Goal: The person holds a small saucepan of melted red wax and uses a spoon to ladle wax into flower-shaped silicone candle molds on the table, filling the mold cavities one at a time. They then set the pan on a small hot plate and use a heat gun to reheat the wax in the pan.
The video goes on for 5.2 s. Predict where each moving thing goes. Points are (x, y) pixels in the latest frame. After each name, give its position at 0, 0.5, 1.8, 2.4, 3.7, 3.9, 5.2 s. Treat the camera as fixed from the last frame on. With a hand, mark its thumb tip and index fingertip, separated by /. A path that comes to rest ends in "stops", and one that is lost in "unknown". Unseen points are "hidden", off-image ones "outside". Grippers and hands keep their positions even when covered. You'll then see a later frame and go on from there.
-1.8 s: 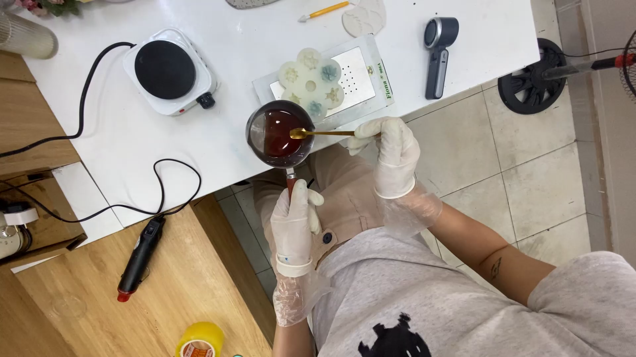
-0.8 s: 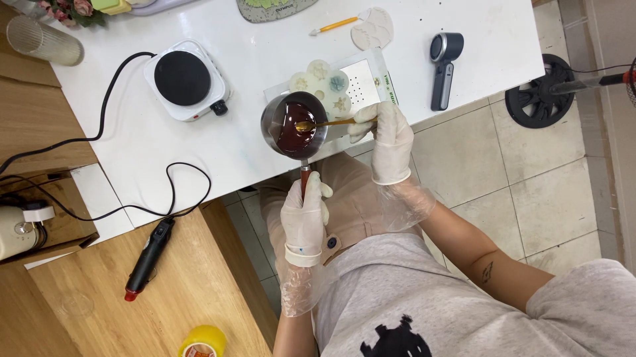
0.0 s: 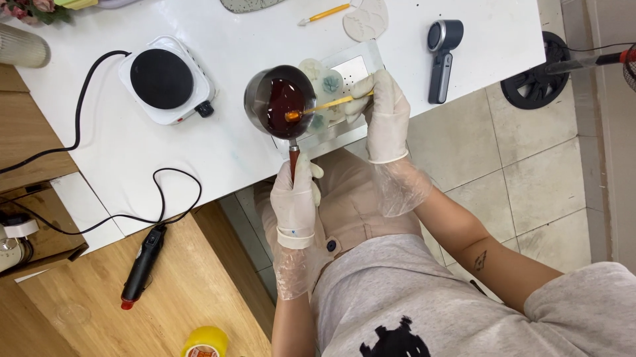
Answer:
small steel saucepan with wooden handle: (281, 103) (287, 76) (269, 59) (264, 70) (260, 91) (257, 93) (252, 103)
long gold spoon: (322, 107) (330, 77) (320, 51) (306, 66) (303, 80) (304, 81) (319, 86)
left hand: (303, 158)/(315, 166) (307, 137)/(320, 143) (291, 129)/(310, 144) (290, 134)/(307, 150) (284, 145)/(298, 154) (282, 145)/(296, 156) (282, 150)/(293, 161)
right hand: (384, 76)/(359, 92) (402, 45)/(374, 62) (411, 37)/(372, 42) (376, 28)/(345, 48) (356, 32)/(334, 55) (360, 33)/(335, 35) (372, 48)/(353, 64)

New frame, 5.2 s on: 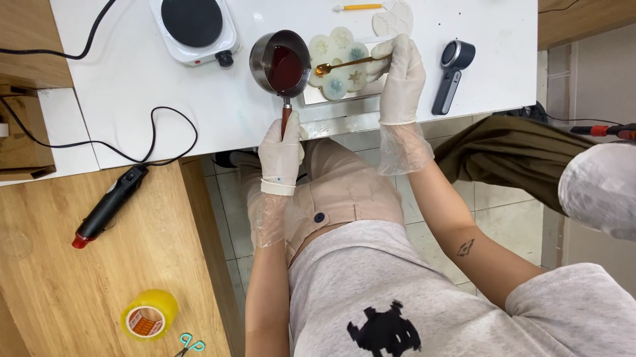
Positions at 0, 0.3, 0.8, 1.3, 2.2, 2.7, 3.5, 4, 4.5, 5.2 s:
small steel saucepan with wooden handle: (280, 64) (279, 64) (281, 64) (291, 61) (291, 60) (282, 61) (279, 63) (279, 63) (281, 64) (294, 59)
long gold spoon: (346, 64) (340, 67) (346, 66) (335, 58) (334, 61) (346, 62) (343, 64) (336, 68) (342, 57) (329, 65)
right hand: (403, 41)/(381, 54) (389, 52)/(373, 63) (400, 47)/(380, 59) (398, 30)/(371, 45) (395, 31)/(371, 46) (409, 33)/(384, 47) (397, 44)/(377, 56) (379, 56)/(366, 66) (410, 29)/(385, 43) (386, 36)/(362, 51)

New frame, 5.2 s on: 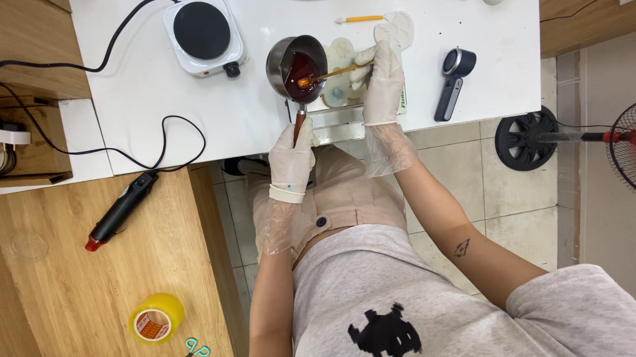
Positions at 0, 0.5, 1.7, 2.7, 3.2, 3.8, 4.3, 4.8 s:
small steel saucepan with wooden handle: (297, 69) (288, 70) (280, 73) (298, 73) (286, 72) (279, 74) (279, 76) (284, 78)
long gold spoon: (331, 74) (346, 71) (336, 80) (329, 75) (341, 69) (344, 74) (335, 82) (338, 71)
left hand: (309, 122)/(315, 141) (300, 121)/(308, 139) (295, 122)/(303, 138) (310, 125)/(316, 141) (299, 122)/(307, 138) (293, 123)/(302, 139) (293, 124)/(301, 142) (298, 127)/(305, 141)
right hand: (385, 46)/(363, 60) (404, 45)/(380, 58) (369, 71)/(364, 82) (381, 46)/(360, 59) (399, 43)/(377, 55) (395, 51)/(375, 64) (364, 79)/(362, 86) (399, 48)/(376, 59)

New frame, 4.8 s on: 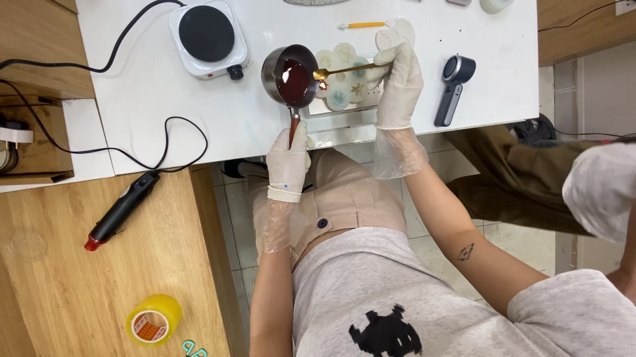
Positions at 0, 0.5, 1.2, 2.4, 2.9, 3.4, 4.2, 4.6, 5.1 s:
small steel saucepan with wooden handle: (290, 76) (307, 75) (294, 73) (290, 75) (292, 76) (305, 75) (292, 74) stops
left hand: (303, 125)/(309, 140) (317, 127)/(323, 144) (305, 123)/(313, 141) (300, 123)/(309, 138) (303, 125)/(311, 141) (315, 127)/(321, 143) (303, 124)/(310, 137) (300, 124)/(309, 139) (299, 124)/(307, 141)
right hand: (405, 50)/(383, 60) (387, 54)/(367, 66) (405, 49)/(381, 63) (381, 76)/(373, 84) (406, 53)/(384, 64) (382, 53)/(361, 68) (412, 51)/(387, 64) (407, 56)/(386, 67) (390, 69)/(377, 82)

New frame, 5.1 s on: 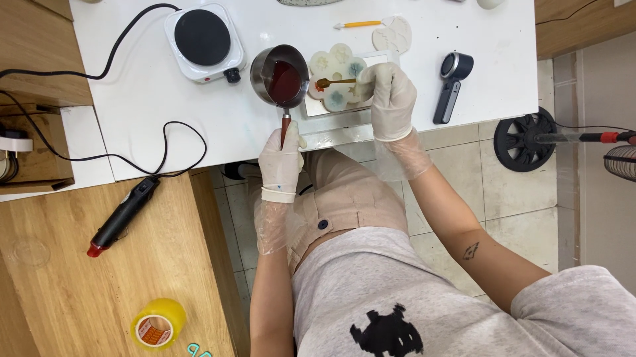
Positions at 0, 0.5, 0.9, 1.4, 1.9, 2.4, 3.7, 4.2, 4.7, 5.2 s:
small steel saucepan with wooden handle: (280, 77) (284, 76) (291, 76) (291, 77) (278, 76) (279, 77) (296, 76) (288, 77) (283, 81) (283, 83)
left hand: (293, 125)/(301, 142) (296, 125)/(304, 141) (304, 127)/(311, 143) (304, 128)/(311, 144) (292, 125)/(301, 139) (292, 126)/(302, 140) (309, 127)/(315, 141) (301, 127)/(309, 142) stops
right hand: (380, 67)/(368, 81) (391, 61)/(375, 71) (383, 54)/(362, 67) (391, 51)/(368, 63) (401, 51)/(380, 64) (389, 64)/(374, 73) (374, 52)/(355, 66) (397, 49)/(373, 62) (406, 56)/(384, 68) (389, 73)/(375, 81)

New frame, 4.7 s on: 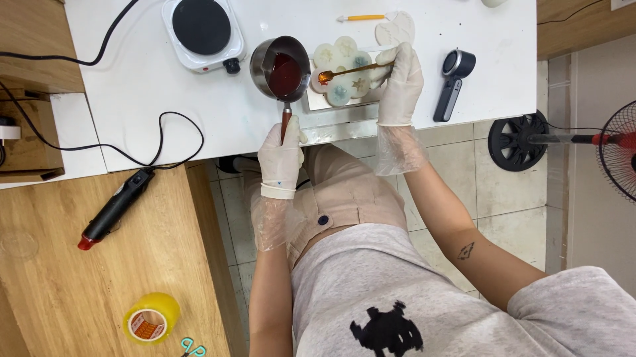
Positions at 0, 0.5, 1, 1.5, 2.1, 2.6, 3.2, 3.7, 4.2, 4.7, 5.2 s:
small steel saucepan with wooden handle: (280, 69) (280, 71) (285, 70) (298, 69) (291, 69) (281, 70) (280, 68) (285, 68) (292, 64) (285, 66) (284, 67)
long gold spoon: (349, 70) (343, 74) (346, 71) (332, 74) (342, 69) (349, 70) (337, 80) (335, 66) (330, 69) (349, 65) (348, 71)
left hand: (294, 120)/(302, 136) (295, 122)/(301, 137) (297, 121)/(305, 138) (309, 121)/(316, 137) (303, 120)/(309, 138) (294, 120)/(302, 138) (294, 119)/(302, 136) (297, 120)/(305, 136) (304, 118)/(310, 134) (296, 117)/(304, 133) (296, 118)/(303, 133)
right hand: (406, 49)/(384, 61) (389, 65)/(375, 73) (402, 53)/(382, 63) (384, 51)/(365, 62) (400, 46)/(377, 58) (408, 49)/(385, 61) (369, 80)/(365, 87) (391, 45)/(368, 56) (385, 42)/(361, 57) (408, 42)/(384, 55) (399, 56)/(380, 66)

